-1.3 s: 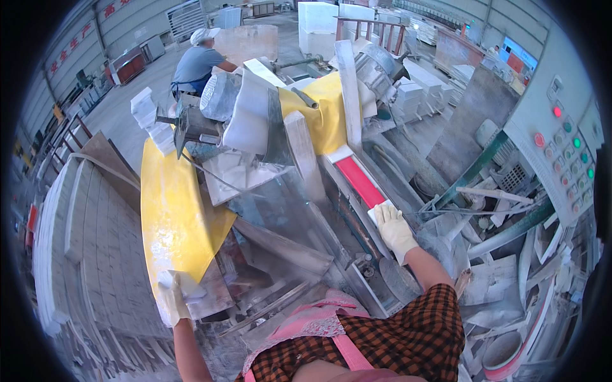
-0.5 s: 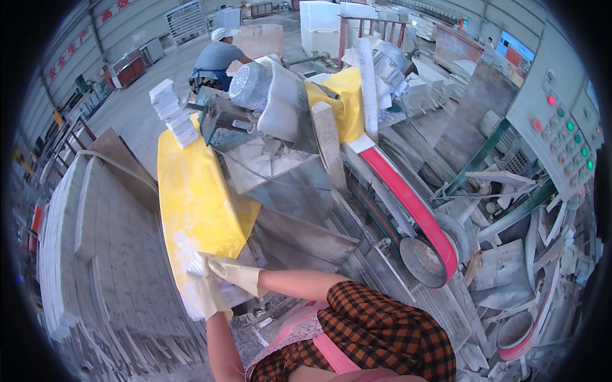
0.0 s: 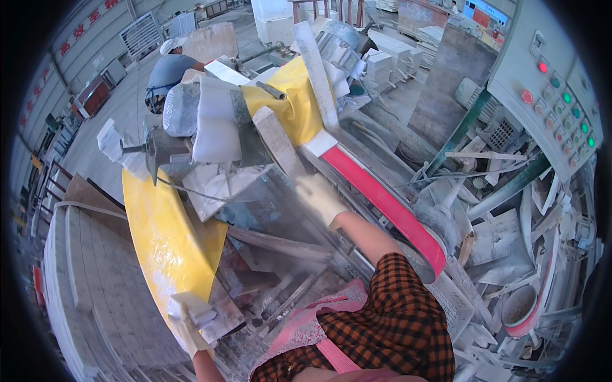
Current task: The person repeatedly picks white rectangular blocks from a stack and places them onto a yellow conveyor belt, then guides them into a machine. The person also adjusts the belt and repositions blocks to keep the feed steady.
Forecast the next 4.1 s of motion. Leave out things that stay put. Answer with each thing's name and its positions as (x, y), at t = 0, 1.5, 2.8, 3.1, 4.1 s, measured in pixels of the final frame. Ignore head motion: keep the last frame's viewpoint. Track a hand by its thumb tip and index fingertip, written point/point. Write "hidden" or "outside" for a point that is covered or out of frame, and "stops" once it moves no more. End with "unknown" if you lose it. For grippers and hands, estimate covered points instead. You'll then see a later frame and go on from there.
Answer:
white marble tile: (321, 144) (316, 153) (372, 194) (360, 184) (192, 297)
right hand: (297, 190)/(297, 182) (308, 157)/(313, 139) (374, 206)/(364, 188) (356, 195)/(356, 177) (209, 301)/(191, 299)

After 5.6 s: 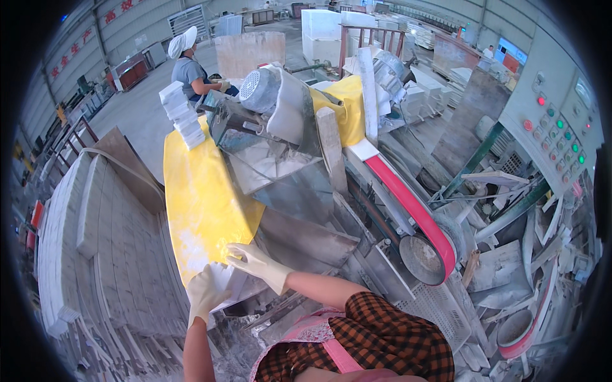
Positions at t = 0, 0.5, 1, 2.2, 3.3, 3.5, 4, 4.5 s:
left hand: (229, 294)/(209, 273) (225, 294)/(194, 283) (206, 292)/(204, 278) (212, 288)/(194, 284) (233, 297)/(213, 284) stops
right hand: (228, 260)/(226, 251) (217, 271)/(213, 260) (241, 283)/(218, 266) (246, 281)/(224, 265) (231, 282)/(218, 269) (225, 280)/(214, 269) (219, 271)/(213, 267) (220, 273)/(213, 268)

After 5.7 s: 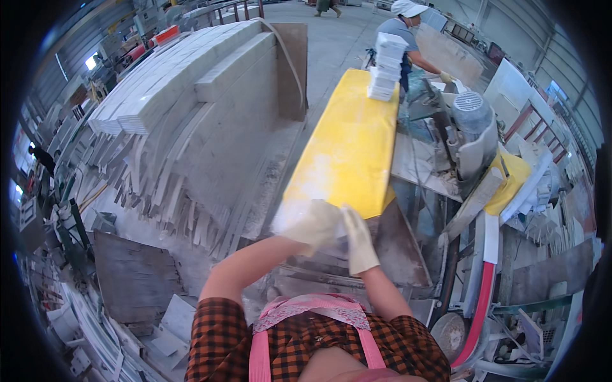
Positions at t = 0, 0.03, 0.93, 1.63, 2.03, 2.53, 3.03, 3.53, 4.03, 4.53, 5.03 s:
stack of white marble tiles: (337, 227) (337, 227) (341, 216) (309, 181) (319, 101) (353, 86) (353, 88) (353, 92) (351, 84) stops
left hand: (330, 233)/(327, 222) (332, 233)/(329, 222) (338, 234)/(331, 219) (305, 173)/(310, 186) (318, 95)/(323, 103) (351, 79)/(355, 84) (351, 82)/(345, 89) (352, 81)/(348, 91) (310, 130)/(318, 134) (325, 186)/(329, 174) (352, 193)/(353, 177)
right hand: (347, 216)/(344, 208) (349, 215)/(347, 208) (374, 240)/(375, 231) (356, 189)/(365, 182) (338, 156)/(349, 147) (332, 158)/(344, 151) (332, 155)/(345, 147) (334, 157)/(345, 147) (335, 152)/(346, 144) (386, 220)/(398, 214) (381, 339)/(388, 341)

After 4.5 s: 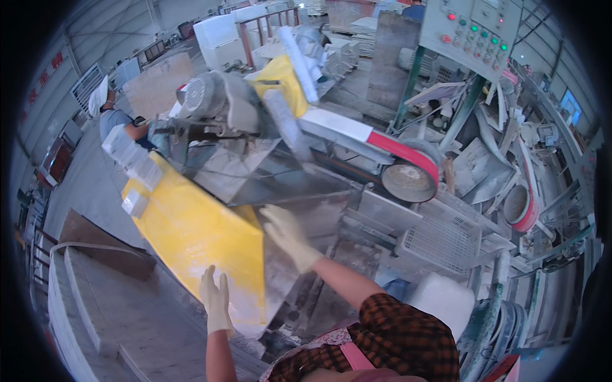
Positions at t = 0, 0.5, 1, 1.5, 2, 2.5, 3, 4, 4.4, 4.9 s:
left hand: (221, 276)/(210, 267) (234, 249)/(219, 243) (234, 248)/(220, 242) (231, 256)/(216, 249) (223, 255)/(210, 248) (219, 258)/(208, 248) (217, 258)/(210, 249) (231, 250)/(216, 255) (233, 252)/(218, 256) (236, 251)/(221, 255)
right hand: (269, 228)/(268, 213) (390, 248)/(394, 241) (385, 248)/(389, 241) (373, 213)/(374, 209) (372, 163)/(376, 152) (368, 162)/(377, 141) (369, 160)/(379, 141) (371, 166)/(383, 142) (375, 167)/(386, 144) (376, 169)/(388, 145)

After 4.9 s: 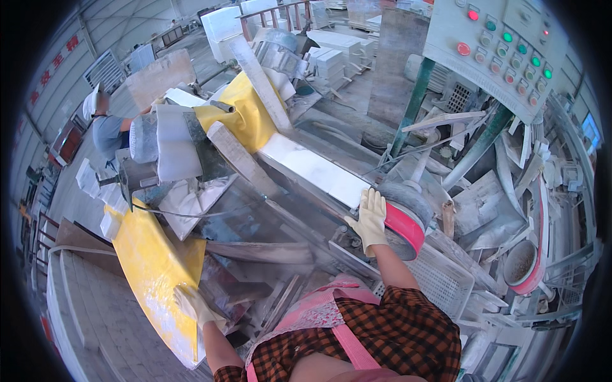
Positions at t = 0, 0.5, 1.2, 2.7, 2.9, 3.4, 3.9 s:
right hand: (347, 218)/(366, 189) (351, 219)/(370, 191) (354, 222)/(374, 194) (354, 204)/(363, 186) stops

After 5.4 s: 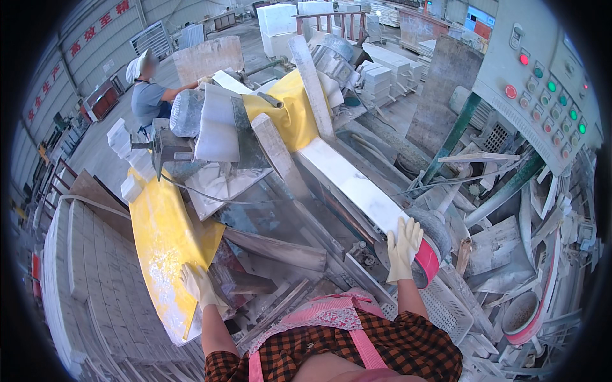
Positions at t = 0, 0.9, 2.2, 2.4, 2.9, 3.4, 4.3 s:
white marble tile: (397, 223) (397, 223) (420, 231) (409, 226) (387, 217) (254, 265) (174, 296)

